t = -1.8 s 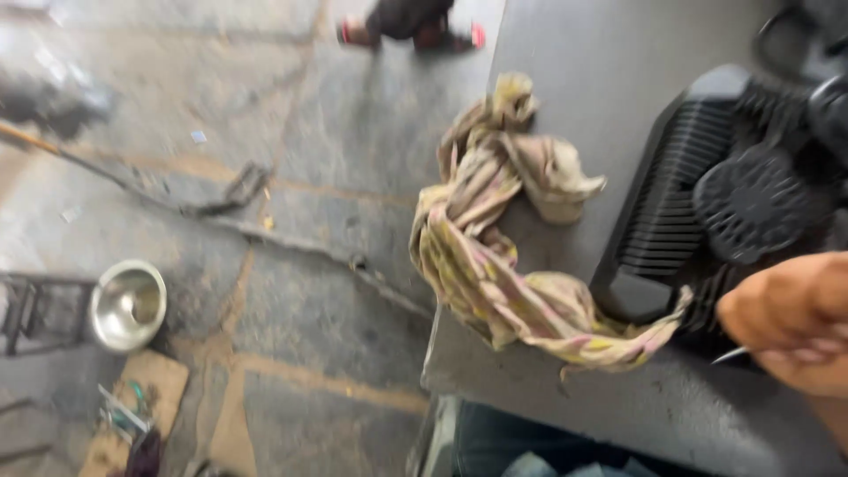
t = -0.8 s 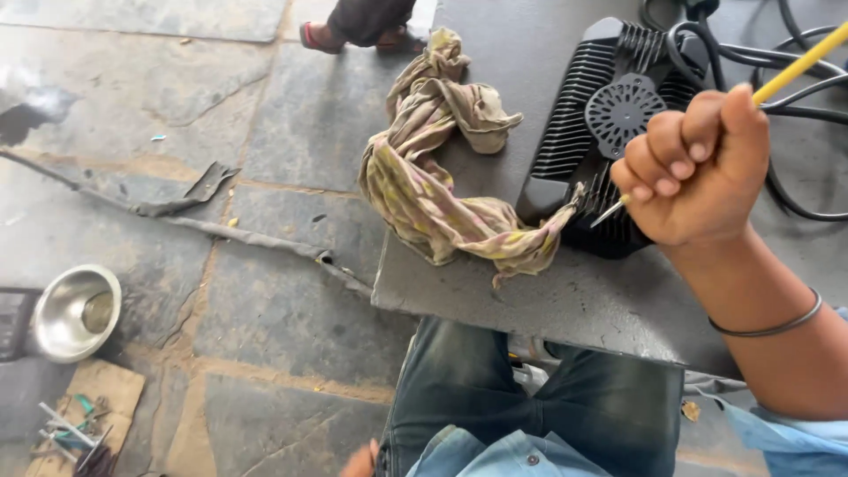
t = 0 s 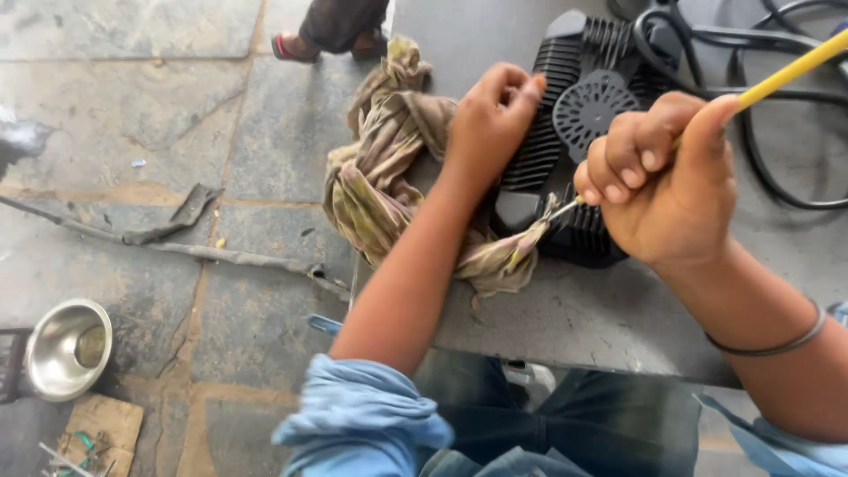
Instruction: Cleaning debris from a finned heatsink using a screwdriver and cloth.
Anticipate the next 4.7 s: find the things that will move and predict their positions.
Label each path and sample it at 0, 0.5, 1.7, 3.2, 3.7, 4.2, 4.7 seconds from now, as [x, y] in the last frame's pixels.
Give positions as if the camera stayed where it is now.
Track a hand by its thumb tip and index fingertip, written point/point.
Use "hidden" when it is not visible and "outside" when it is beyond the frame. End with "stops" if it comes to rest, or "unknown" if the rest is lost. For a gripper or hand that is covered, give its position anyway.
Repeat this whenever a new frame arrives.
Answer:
yellow-handled screwdriver: [737, 102] [669, 144] [660, 155] [678, 157] [668, 160] [658, 163] [631, 148]
left hand: [532, 56]/[522, 70] [541, 215]/[552, 91] [537, 225]/[540, 87] [538, 227]/[540, 90] [541, 228]/[541, 91] [540, 222]/[541, 92] [541, 219]/[544, 88]
right hand: [742, 98]/[663, 173] [724, 111]/[657, 172] [728, 135]/[670, 174] [765, 156]/[722, 181] unknown

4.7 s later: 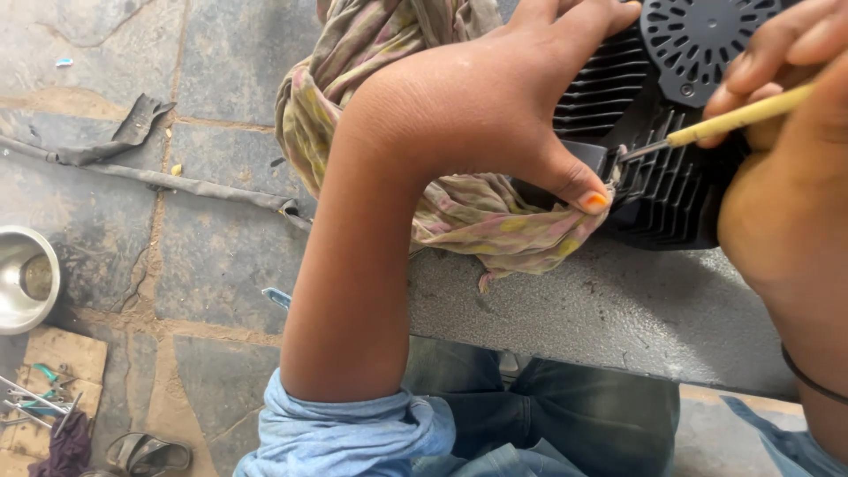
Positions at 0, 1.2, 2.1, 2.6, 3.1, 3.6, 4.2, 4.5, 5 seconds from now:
yellow-handled screwdriver: [762, 111] [819, 101] outside outside outside outside outside outside [798, 39]
left hand: [587, 202]/outside [585, 221]/[637, 14] [634, 178]/[631, 21] [692, 176]/[675, 122] [719, 134]/[706, 107] [715, 100]/[715, 69] [717, 70]/[715, 44] outside outside
right hand: [802, 121]/[749, 132] [741, 106]/[787, 59] outside [792, 65]/[734, 71] [758, 37]/outside [763, 40]/outside [800, 30]/[811, 7] [783, 35]/outside [778, 62]/[759, 39]

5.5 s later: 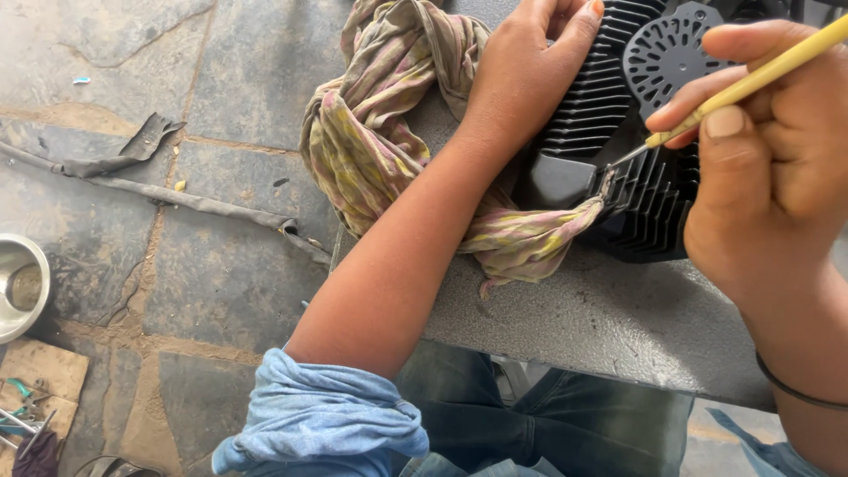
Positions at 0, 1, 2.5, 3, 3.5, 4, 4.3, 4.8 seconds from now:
right hand: [723, 106]/[728, 63] [710, 107]/[701, 86] [723, 112]/[708, 96] [715, 109]/[696, 94] [724, 112]/[705, 94] [716, 117]/[698, 101] [717, 114]/[701, 99] [729, 112]/[707, 97]

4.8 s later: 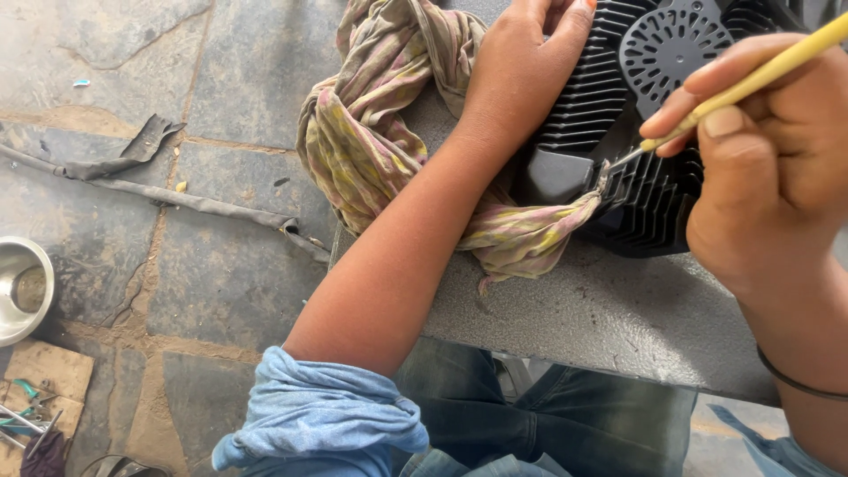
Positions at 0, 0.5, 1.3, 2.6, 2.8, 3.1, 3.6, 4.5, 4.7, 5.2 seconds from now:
yellow-handled screwdriver: [753, 82] [738, 79] [723, 99] [717, 97] [722, 86] [779, 83] [756, 78] [753, 87] [740, 88] [808, 39]
left hand: [584, 3]/outside [585, 7]/[561, 30] [573, 17]/[562, 41] [576, 21]/[564, 40] unknown
right hand: [724, 104]/[702, 89] [724, 112]/[701, 100] [713, 108]/[689, 107] [716, 112]/[687, 103] [713, 107]/[684, 109] [723, 113]/[706, 102] [704, 127]/[684, 114] [701, 125]/[685, 113] [696, 123]/[676, 122] [678, 140]/[656, 133]

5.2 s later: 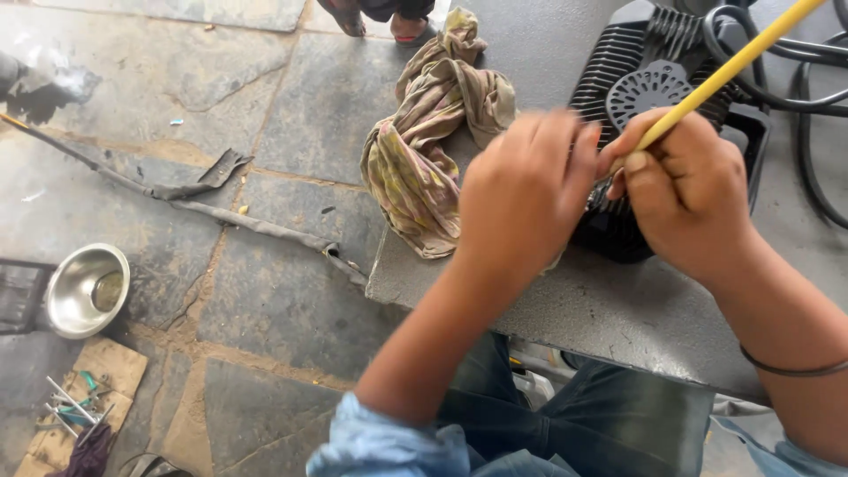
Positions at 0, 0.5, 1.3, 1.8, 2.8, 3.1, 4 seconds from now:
yellow-handled screwdriver: [718, 80] [721, 106] [669, 107] [673, 100] [677, 108] [677, 101] [722, 95]
left hand: [596, 138]/[574, 130] [571, 235]/[573, 213] [573, 237]/[543, 212] [569, 241]/[562, 216] [569, 246]/[560, 198] [570, 245]/[564, 208] [579, 253]/[572, 211]
right hand: [639, 151]/[622, 146] [640, 150]/[629, 148] [639, 152]/[624, 146] [639, 155]/[624, 145] [655, 135]/[639, 122] [642, 143]/[626, 134] [665, 142]/[650, 143]

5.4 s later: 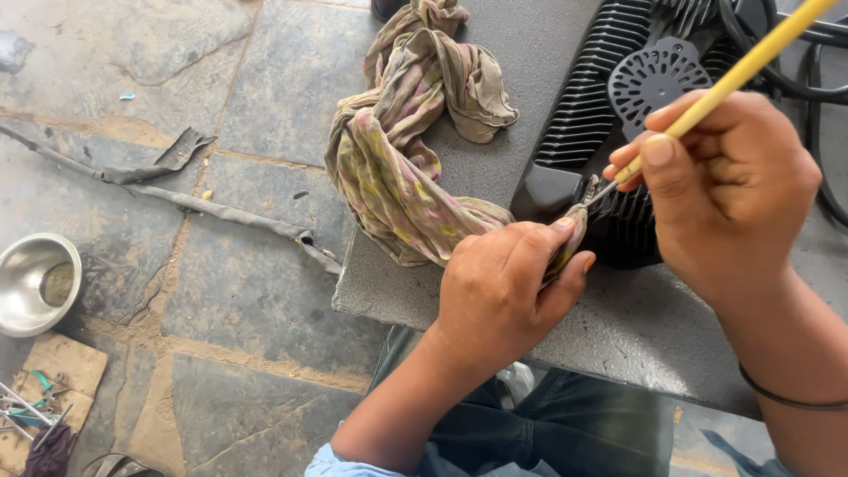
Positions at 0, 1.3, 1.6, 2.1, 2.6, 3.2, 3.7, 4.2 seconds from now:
yellow-handled screwdriver: [722, 90] [730, 96] [723, 88] [732, 71] [742, 90] [743, 72] [761, 67] [783, 41]
dirty patterned cloth: [400, 148] [394, 153] [386, 157] [391, 164] [390, 167] [390, 166] [389, 163] [418, 151]
left hand: [588, 260]/[568, 222] [590, 265]/[569, 224] [587, 269]/[566, 226] [586, 270]/[564, 233] [585, 268]/[562, 232] [586, 268]/[562, 232] [584, 261]/[555, 224] [606, 203]/[604, 184]
right hand: [649, 137]/[655, 128] [673, 124]/[665, 125] [677, 116]/[670, 119] [663, 123]/[653, 113] [671, 125]/[659, 117] [672, 123]/[659, 117] [725, 116]/[704, 122] [747, 110]/[718, 120]

